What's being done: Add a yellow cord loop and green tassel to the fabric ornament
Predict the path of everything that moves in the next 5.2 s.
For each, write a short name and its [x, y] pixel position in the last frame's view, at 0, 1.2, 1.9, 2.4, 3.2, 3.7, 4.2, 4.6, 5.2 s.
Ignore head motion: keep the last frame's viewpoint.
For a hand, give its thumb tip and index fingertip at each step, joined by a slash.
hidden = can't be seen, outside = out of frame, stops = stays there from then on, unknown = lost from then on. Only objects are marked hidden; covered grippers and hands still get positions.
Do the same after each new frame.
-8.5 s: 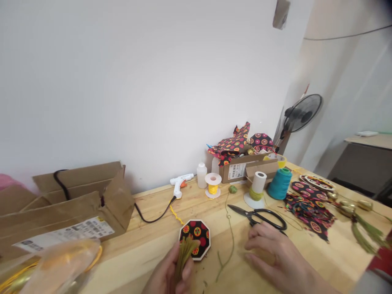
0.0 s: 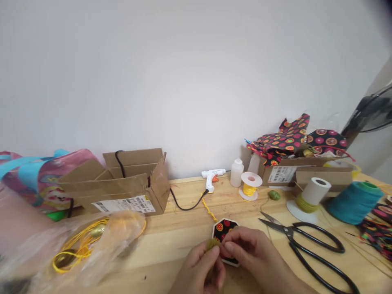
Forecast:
green thread tassel: [212, 247] [216, 240] [213, 241] [213, 242] [213, 243] [212, 242] [212, 242] [212, 244] [213, 245]
left hand: [223, 243]/[225, 258] [223, 240]/[219, 253] [224, 240]/[221, 256] [222, 241]/[219, 259] [226, 243]/[227, 257] [226, 242]/[224, 259] [225, 242]/[223, 260] [226, 241]/[222, 260] [227, 245]/[229, 260]
right hand: [223, 243]/[223, 252] [234, 239]/[229, 246] [235, 240]/[233, 249] [234, 247]/[234, 259] [235, 247]/[233, 259] [236, 239]/[234, 249] [234, 249]/[231, 260] [234, 246]/[233, 260] [234, 243]/[234, 257]

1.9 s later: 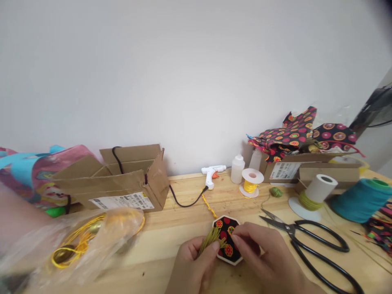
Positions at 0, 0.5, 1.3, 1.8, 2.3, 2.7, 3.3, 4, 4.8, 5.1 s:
thin metal needle: [230, 234] [224, 242] [224, 243] [230, 233] [224, 244] [225, 244] [225, 242] [229, 227] [223, 239] [227, 231]
left hand: [223, 239]/[219, 255] [220, 240]/[217, 258] [224, 242]/[226, 256] [224, 241]/[223, 258] [224, 241]/[221, 258] [224, 240]/[220, 259] [226, 244]/[228, 259] [217, 237]/[210, 258] [221, 239]/[215, 258] [218, 237]/[213, 258]
right hand: [234, 238]/[232, 248] [233, 245]/[233, 258] [234, 246]/[232, 258] [235, 238]/[233, 247] [233, 248]/[230, 259] [232, 245]/[232, 258] [233, 241]/[233, 256] [238, 227]/[233, 234] [231, 239]/[226, 243] [237, 235]/[234, 242]

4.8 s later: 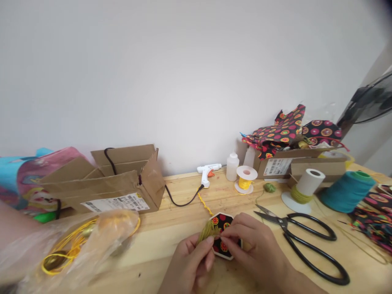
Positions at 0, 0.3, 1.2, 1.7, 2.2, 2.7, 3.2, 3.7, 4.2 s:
thin metal needle: [218, 236] [222, 228] [220, 236] [220, 240] [220, 240] [220, 240] [222, 232] [220, 239] [222, 235]
left hand: [216, 236]/[211, 255] [213, 234]/[209, 255] [217, 235]/[212, 258] [217, 236]/[214, 258] [216, 236]/[213, 258] [218, 235]/[217, 256] [218, 238]/[213, 263] stops
right hand: [226, 235]/[221, 240] [231, 231]/[228, 238] [229, 234]/[227, 245] [229, 238]/[227, 249] [230, 237]/[227, 249] [230, 237]/[227, 248] [233, 230]/[230, 239] [230, 238]/[227, 248] [231, 233]/[230, 245]

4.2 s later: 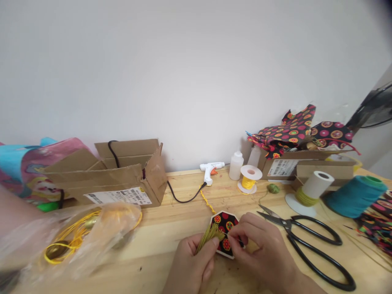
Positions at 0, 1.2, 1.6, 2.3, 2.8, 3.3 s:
thin metal needle: [225, 234] [230, 225] [225, 235] [227, 229] [228, 230] [226, 235]

